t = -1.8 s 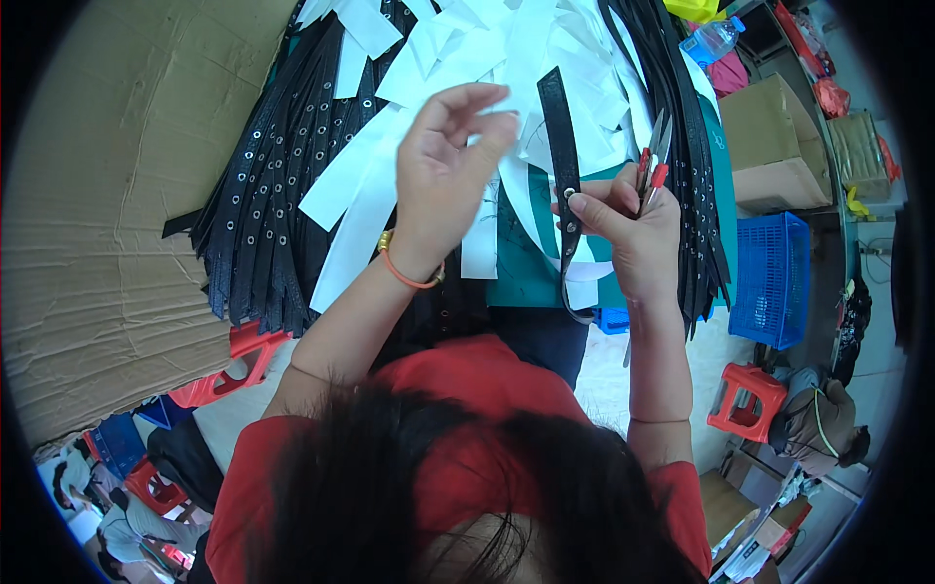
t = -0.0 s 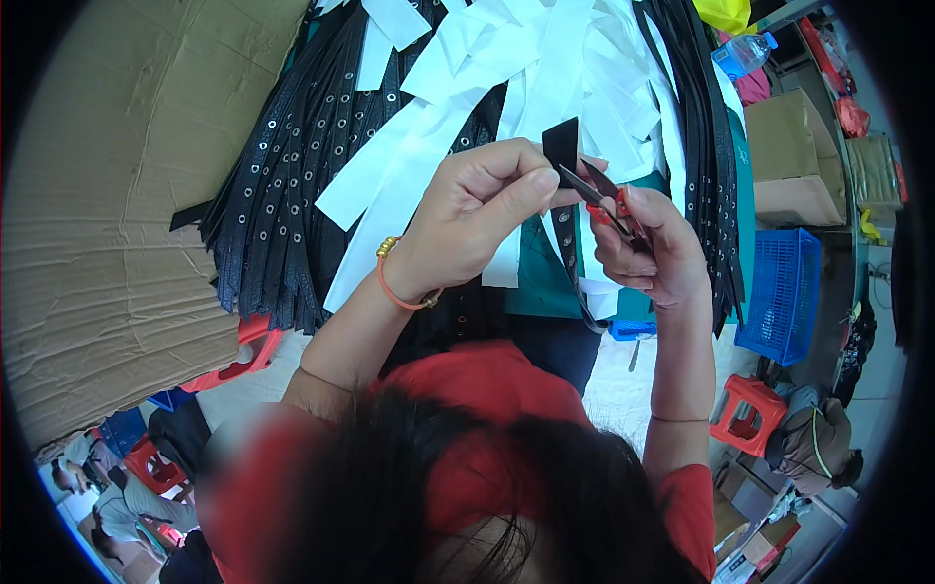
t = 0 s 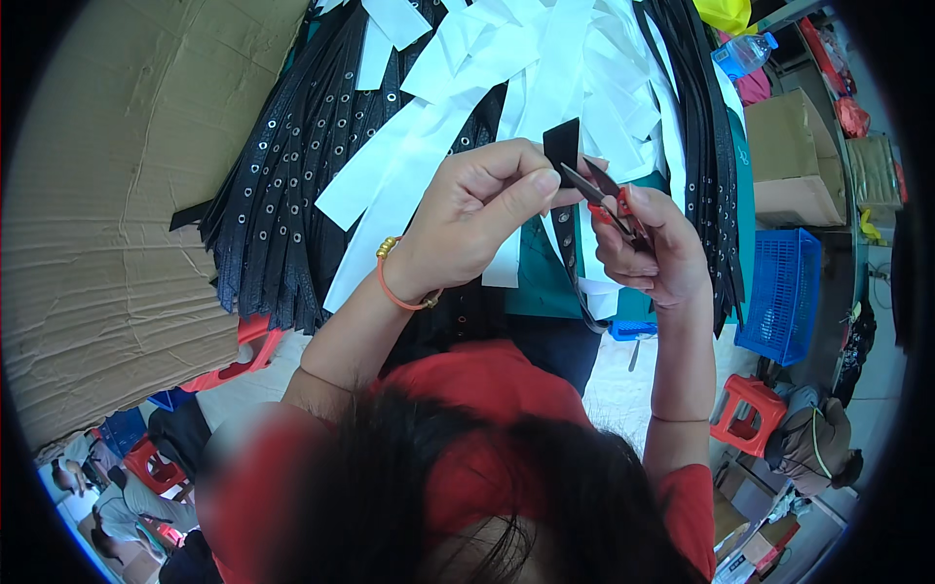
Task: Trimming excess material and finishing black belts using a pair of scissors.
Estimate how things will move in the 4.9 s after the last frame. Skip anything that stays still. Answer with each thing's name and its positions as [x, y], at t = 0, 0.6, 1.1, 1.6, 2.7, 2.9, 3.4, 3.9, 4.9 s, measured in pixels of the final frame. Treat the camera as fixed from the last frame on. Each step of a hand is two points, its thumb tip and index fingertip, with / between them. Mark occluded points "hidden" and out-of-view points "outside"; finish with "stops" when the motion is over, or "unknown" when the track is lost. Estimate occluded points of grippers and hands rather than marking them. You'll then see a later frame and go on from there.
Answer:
red-handled thread snips: [612, 201] [606, 192] [633, 171] [659, 152] [694, 236] [715, 232] [721, 230] [696, 249] [690, 243]
black belt with eyelets: [568, 255] [560, 246] [556, 240] [557, 237] [604, 285] [617, 291] [590, 336] [568, 341] [559, 328]
left hand: [550, 176]/[553, 204] [548, 176]/[548, 200] [545, 177]/[545, 201] [536, 153]/[539, 188] [599, 93]/[618, 138] [584, 102]/[621, 126] [617, 215]/[621, 142] [605, 262]/[619, 180] [609, 253]/[624, 182]
right hand: [635, 182]/[620, 247] [626, 163]/[621, 233] unknown

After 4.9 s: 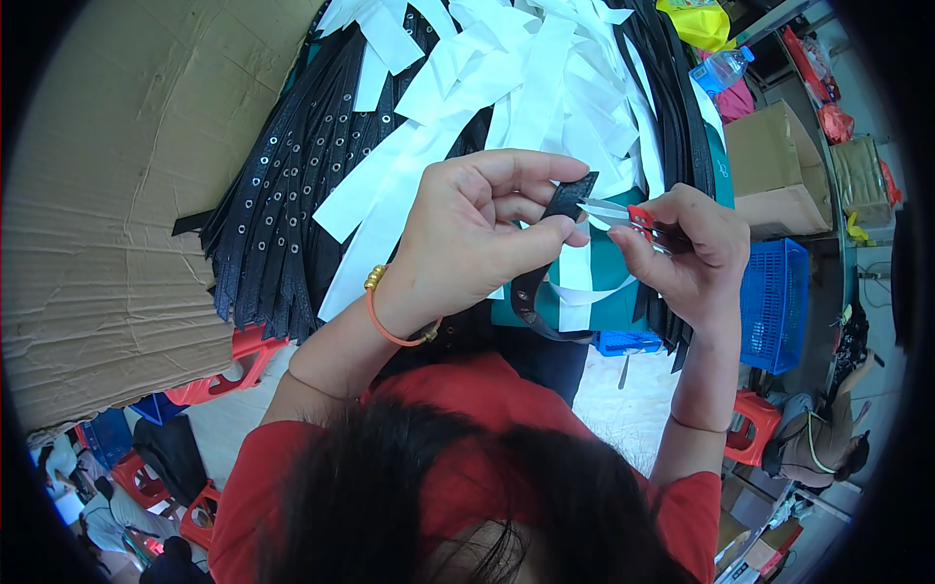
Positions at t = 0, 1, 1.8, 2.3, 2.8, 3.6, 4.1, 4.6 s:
red-handled thread snips: [636, 218] [620, 238] [690, 168] [653, 149] [707, 271] [702, 261] [733, 284] [790, 369]
black belt with eyelets: [526, 289] [563, 235] [606, 267] [587, 216] [610, 214] [604, 231] [664, 173] [824, 118]
left hand: [562, 224]/[573, 171] [546, 104]/[556, 82] [581, 293]/[615, 273] [573, 157]/[589, 137] outside [632, 107]/[630, 112] [667, 39]/[661, 40] unknown
right hand: [615, 233]/[651, 223] [551, 269]/[596, 268] [622, 192]/[658, 212] [626, 144]/[623, 184] [653, 310]/[691, 302] [641, 258]/[667, 282] [657, 303]/[696, 314] [774, 358]/[780, 369]

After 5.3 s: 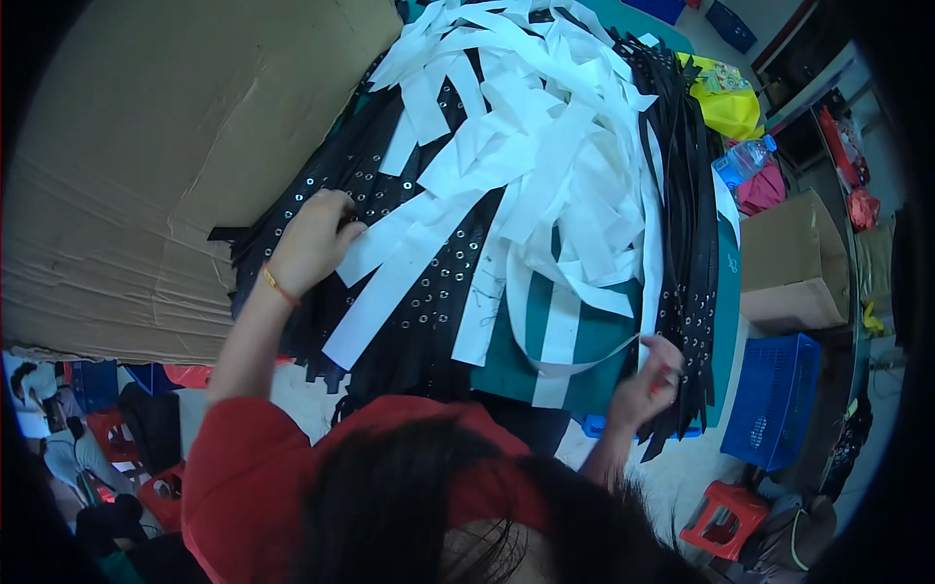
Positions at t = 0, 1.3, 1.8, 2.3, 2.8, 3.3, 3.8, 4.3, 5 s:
red-handled thread snips: [660, 374] [456, 275] [444, 297] [436, 307] [409, 321] [485, 416] hidden hidden [464, 287]
black belt with eyelets: hidden [360, 200] [362, 203] [356, 217] [330, 191] [352, 199] [423, 236] [418, 268] [399, 316]
left hand: [360, 232]/[349, 210] [343, 169]/[352, 169] [345, 194]/[357, 174] [340, 191]/[352, 172] [327, 207]/[334, 174] [299, 142]/[317, 132] [310, 117]/[331, 110] [287, 130]/[312, 118] [374, 266]/[365, 221]
right hand: [658, 345]/[644, 345] [422, 273]/[390, 272] [407, 304]/[389, 296] [405, 317]/[385, 305] [371, 329]/[376, 328] [458, 420]/[463, 420] [549, 474]/[550, 480] [582, 473]/[582, 478] [413, 289]/[426, 303]

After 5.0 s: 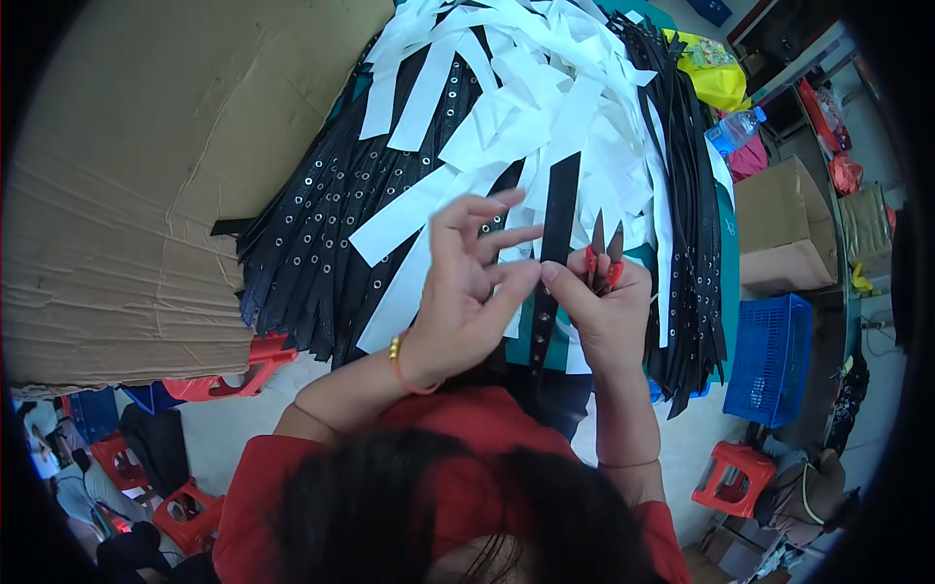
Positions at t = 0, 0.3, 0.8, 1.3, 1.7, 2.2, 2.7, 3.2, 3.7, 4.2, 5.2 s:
red-handled thread snips: [602, 264] [609, 279] [604, 289] [594, 305] [628, 278] [611, 203] [633, 159] [627, 295] [604, 270] [617, 245] [639, 204]
black belt with eyelets: [546, 299] [533, 299] [508, 334] [497, 352] [494, 336] [538, 303] [540, 328] [540, 325] [570, 309] [583, 303] [584, 293]
left hand: [524, 250]/[508, 201] [545, 247]/[541, 193] [526, 251]/[534, 256] [551, 273]/[546, 289] [543, 251]/[545, 267] [535, 225]/[545, 205] [556, 255]/[548, 203] [559, 248]/[562, 244] [559, 240]/[560, 237] [570, 263]/[566, 246] [547, 215]/[542, 211]
right hand: [548, 271]/[561, 284] [569, 286]/[572, 277] [595, 309]/[622, 290] [592, 328]/[613, 306] [626, 280]/[627, 275] [579, 224]/[591, 230] [626, 175]/[622, 158] [611, 307]/[652, 299] [593, 283]/[628, 279] [604, 250]/[622, 250] [619, 211]/[621, 218]

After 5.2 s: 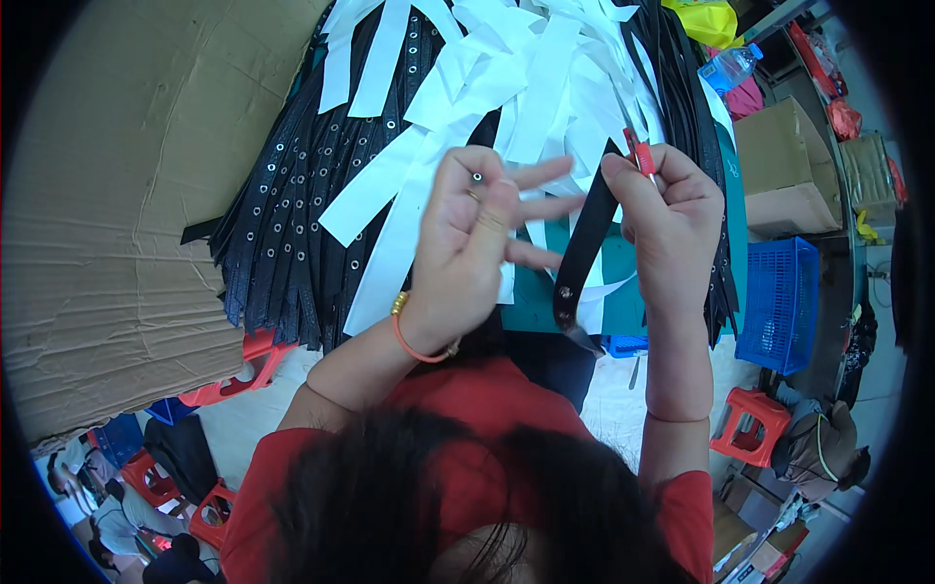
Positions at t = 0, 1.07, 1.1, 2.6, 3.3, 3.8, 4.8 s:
red-handled thread snips: [638, 149] [621, 117] [622, 118] [597, 221] [655, 239] [687, 178] [752, 292]
black belt with eyelets: [571, 274] [571, 275] [570, 274] [545, 268] [572, 258] [594, 243] [633, 224]
left hand: [508, 175]/[503, 169] [562, 222]/[550, 171] [562, 218]/[550, 169] [549, 189]/[550, 189] [507, 127]/[524, 108] [592, 263]/[590, 229] outside
right hand: [611, 160]/[615, 170] [597, 128]/[599, 142] [599, 128]/[601, 143] [593, 237]/[628, 236] [578, 262]/[620, 267] [603, 202]/[643, 211] [695, 312]/[726, 320]

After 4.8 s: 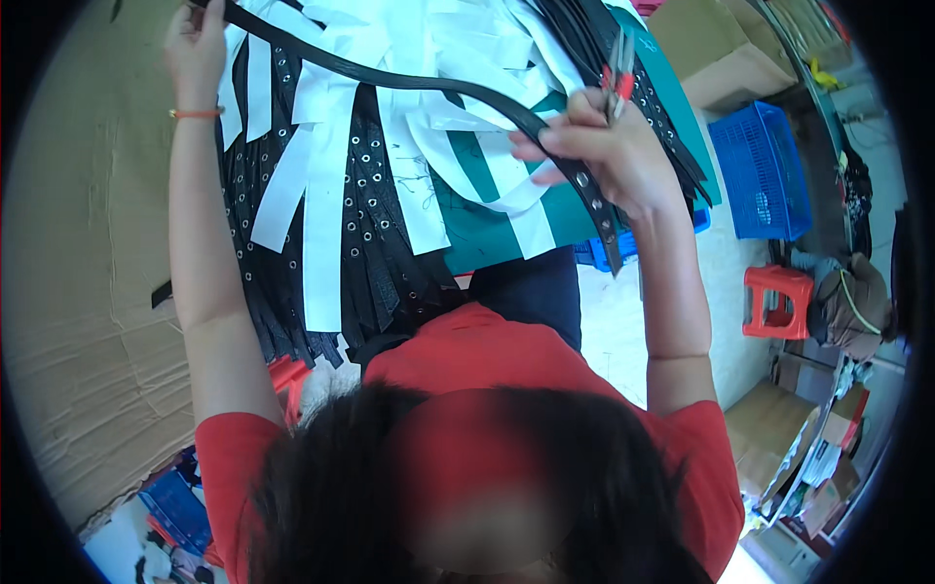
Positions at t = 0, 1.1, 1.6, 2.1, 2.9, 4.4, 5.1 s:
red-handled thread snips: [617, 83] [672, 85] [682, 81] [461, 103] [233, 237] hidden [269, 89]
black belt with eyelets: [431, 83] [420, 0] outside hidden hidden hidden hidden
black belt with eyelets: hidden hidden hidden hidden [183, 218] [250, 155] [262, 203]
left hand: outside outside outside [186, 203]/[161, 199] [163, 199]/[181, 178] [145, 108]/[162, 92] [261, 184]/[291, 171]
right hand: [553, 136]/[602, 129] [614, 144]/[638, 123] [670, 88]/[669, 87] [421, 92]/[423, 115] [212, 246]/[218, 260] [541, 252]/[534, 259] [228, 137]/[242, 136]

